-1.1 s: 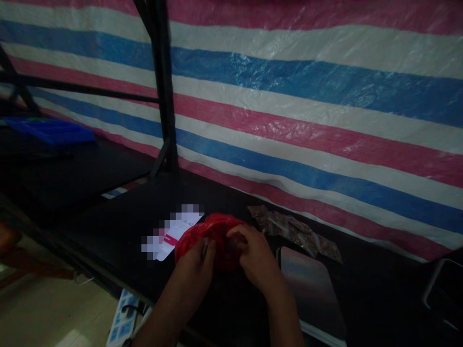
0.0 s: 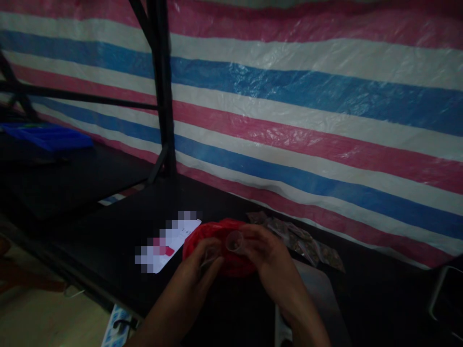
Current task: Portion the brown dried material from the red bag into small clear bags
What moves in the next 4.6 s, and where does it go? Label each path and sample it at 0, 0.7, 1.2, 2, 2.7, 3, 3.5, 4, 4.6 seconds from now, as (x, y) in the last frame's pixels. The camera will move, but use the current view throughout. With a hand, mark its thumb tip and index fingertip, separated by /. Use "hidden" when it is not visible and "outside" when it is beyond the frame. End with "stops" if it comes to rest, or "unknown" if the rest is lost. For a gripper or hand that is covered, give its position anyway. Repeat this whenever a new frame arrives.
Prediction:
small clear plastic cup: (235, 242) (221, 253) (217, 248) hidden hidden hidden hidden hidden hidden
small clear zip bag: (208, 258) (211, 263) (209, 263) (212, 265) (259, 249) (260, 249) (262, 248) (263, 249) (318, 287)
left hand: (223, 255)/(225, 244) (218, 261)/(221, 239) (229, 255)/(229, 241) (218, 247)/(219, 251) (198, 227)/(221, 217) (208, 234)/(215, 229) (228, 234)/(232, 229) (251, 245)/(249, 232) (264, 252)/(271, 249)
right hand: (242, 250)/(235, 231) (228, 269)/(204, 246) (225, 258)/(209, 233) (224, 248)/(220, 248) (274, 229)/(278, 222) (222, 230)/(237, 215) (274, 237)/(267, 229) (270, 242)/(272, 229) (330, 265)/(320, 270)

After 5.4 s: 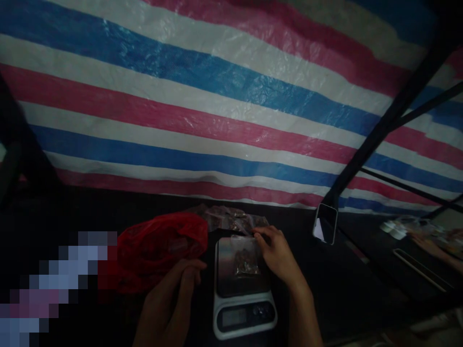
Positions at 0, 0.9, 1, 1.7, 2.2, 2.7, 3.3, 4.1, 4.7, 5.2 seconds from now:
red plastic bag: (158, 251) (158, 251) (158, 251) (158, 251) (158, 251) (158, 251) (158, 251) (150, 241) (148, 266) (172, 260)
small clear zip bag: (246, 257) (240, 265) (231, 264) (186, 258) (189, 270) (170, 264) (181, 268) hidden hidden hidden
left hand: (192, 268)/(200, 272) (204, 262)/(209, 258) (214, 266)/(214, 253) (174, 256)/(178, 249) (185, 263)/(193, 256) (167, 258)/(172, 255) (169, 264)/(181, 261) (110, 255)/(102, 236) (128, 270)/(137, 238) (130, 259)/(126, 239)
right hand: (256, 233)/(249, 231) (250, 235)/(246, 239) (242, 236)/(240, 241) (198, 239)/(195, 232) (192, 252)/(185, 238) (180, 252)/(180, 235) (178, 265)/(173, 243) (209, 217)/(198, 208) (169, 272)/(155, 276) (251, 248)/(256, 252)

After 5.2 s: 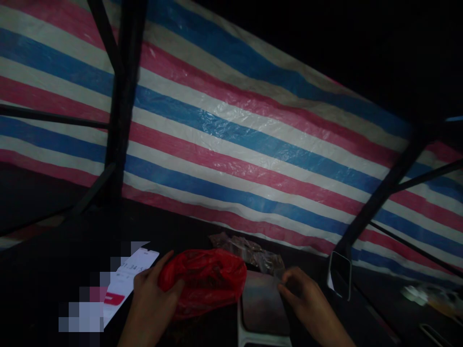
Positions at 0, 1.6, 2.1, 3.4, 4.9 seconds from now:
small clear zip bag: hidden (233, 241) (231, 224) (189, 254) (289, 269)
left hand: (176, 272)/(170, 253) (186, 295)/(205, 274) (208, 278)/(212, 266) (191, 246)/(199, 251) (191, 264)/(182, 246)
right hand: (277, 282)/(280, 287) (232, 240)/(234, 233) (235, 221)/(234, 228) (205, 265)/(199, 268) (298, 267)/(299, 263)

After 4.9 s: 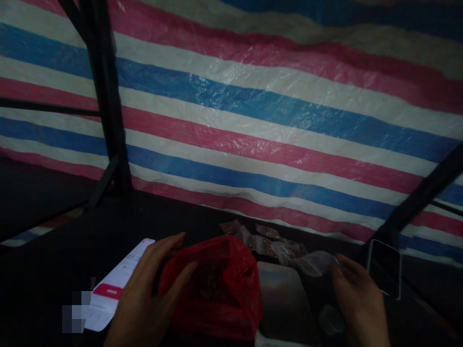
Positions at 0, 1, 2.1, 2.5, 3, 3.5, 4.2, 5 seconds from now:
small clear zip bag: (315, 263) hidden (331, 292) stops
small clear zip bag: (288, 250) (294, 226) (194, 261) (210, 257) (221, 259) (219, 259) (227, 251) (336, 290)
left hand: (191, 262)/(182, 240) (199, 265)/(199, 262) (193, 236)/(207, 243) (221, 255)/(211, 229) (225, 268)/(215, 232) (213, 267)/(214, 234) (175, 257)/(170, 238) (163, 264)/(158, 249)
right hand: (328, 261)/(329, 256) (308, 227)/(310, 223) (218, 270)/(203, 264) (250, 278)/(233, 249) (232, 261)/(220, 252) (236, 256)/(225, 255) (247, 242)/(244, 243) (291, 250)/(288, 251)

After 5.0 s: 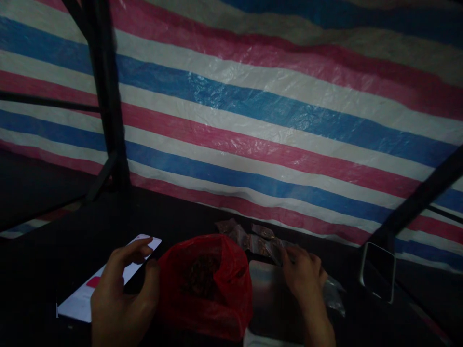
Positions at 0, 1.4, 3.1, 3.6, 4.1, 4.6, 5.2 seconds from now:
red plastic bag: (205, 286) (205, 286) (205, 286) (205, 286) (211, 279) (206, 280) (206, 280)
small clear zip bag: (291, 253) (195, 262) (186, 260) (203, 253) (207, 256) (209, 257) (207, 262)
left hand: (155, 258)/(151, 243) (206, 265)/(216, 273) (182, 240)/(202, 251) (211, 258)/(212, 239) (213, 249)/(210, 240) (215, 254)/(217, 243) (202, 256)/(203, 244)
right hand: (284, 250)/(281, 250) (206, 269)/(203, 251) (214, 271)/(199, 255) (247, 262)/(227, 243) (240, 258)/(225, 235) (236, 264)/(221, 246) (232, 260)/(217, 252)

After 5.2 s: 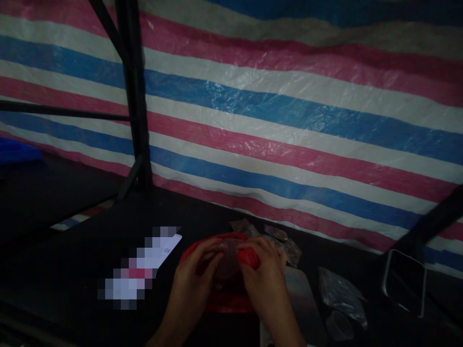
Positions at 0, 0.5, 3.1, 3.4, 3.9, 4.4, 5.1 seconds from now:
small clear zip bag: (226, 258) (230, 252) (330, 276) stops
small clear zip bag: hidden hidden (219, 254) (221, 264) (209, 257) (227, 252) (230, 252)
left hand: (221, 253)/(221, 242) (218, 256)/(222, 252) (224, 260)/(224, 263) (217, 264)/(220, 270) (209, 243)/(210, 239) (228, 257)/(225, 234) (229, 262)/(226, 235)
right hand: (249, 258)/(235, 250) (243, 259)/(237, 243) (227, 271)/(217, 272) (230, 257)/(221, 257) (240, 279)/(225, 270) (243, 264)/(234, 237) (240, 253)/(232, 252)

